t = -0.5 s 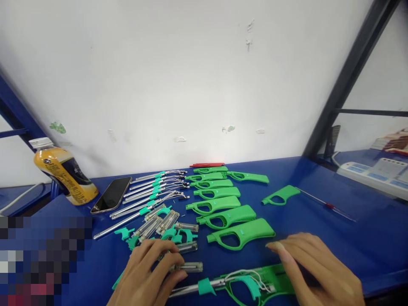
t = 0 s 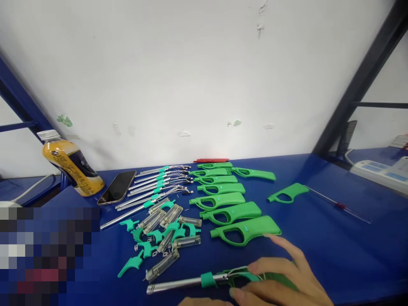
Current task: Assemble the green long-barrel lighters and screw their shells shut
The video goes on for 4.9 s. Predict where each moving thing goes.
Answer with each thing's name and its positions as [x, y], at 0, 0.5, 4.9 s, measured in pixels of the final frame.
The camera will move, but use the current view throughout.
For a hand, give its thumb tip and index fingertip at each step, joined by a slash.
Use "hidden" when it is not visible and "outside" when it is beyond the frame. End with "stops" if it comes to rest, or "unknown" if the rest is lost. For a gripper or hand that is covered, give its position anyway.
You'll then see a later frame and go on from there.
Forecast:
clear plastic fuel tank: [237, 251] [283, 241] [292, 238]

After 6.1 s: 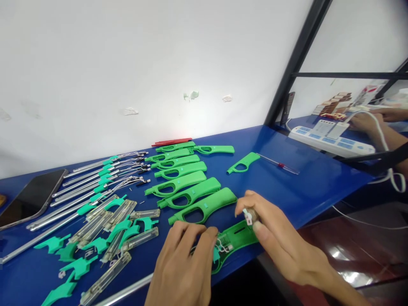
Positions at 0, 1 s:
clear plastic fuel tank: [251, 217] [230, 233]
right hand: [252, 226]/[239, 219] [230, 232]/[228, 234]

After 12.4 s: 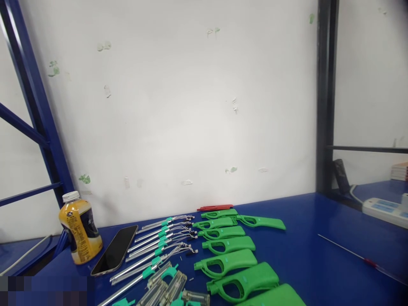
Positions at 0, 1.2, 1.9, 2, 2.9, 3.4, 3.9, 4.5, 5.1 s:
red-handled screwdriver: [368, 262] [368, 262] [372, 262] [369, 271] outside outside outside outside outside

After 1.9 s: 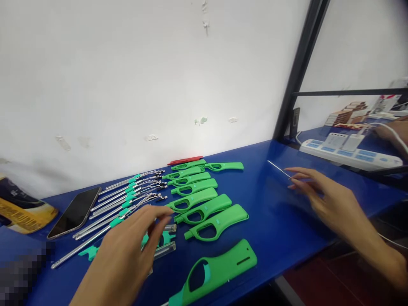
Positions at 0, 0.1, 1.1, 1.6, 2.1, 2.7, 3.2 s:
green lighter body with metal barrel: [212, 274] [212, 274] [212, 274] [212, 274] [212, 274] [212, 274] [195, 279]
green lighter shell cover: [221, 268] [221, 268] [221, 268] [221, 268] [221, 268] [221, 268] [198, 275]
red-handled screwdriver: [295, 180] [293, 186] [255, 225] [260, 226] [264, 229] [258, 228] [253, 228]
left hand: [165, 216]/[165, 213] [174, 225]/[181, 215] [207, 247]/[215, 250] [206, 247]/[221, 250] [212, 247]/[223, 255] [231, 252]/[243, 237] [245, 244]/[256, 230]
right hand: [295, 178]/[287, 172] [291, 186]/[288, 173] [254, 218]/[256, 216] [264, 217]/[256, 203] [276, 229]/[263, 219] unknown

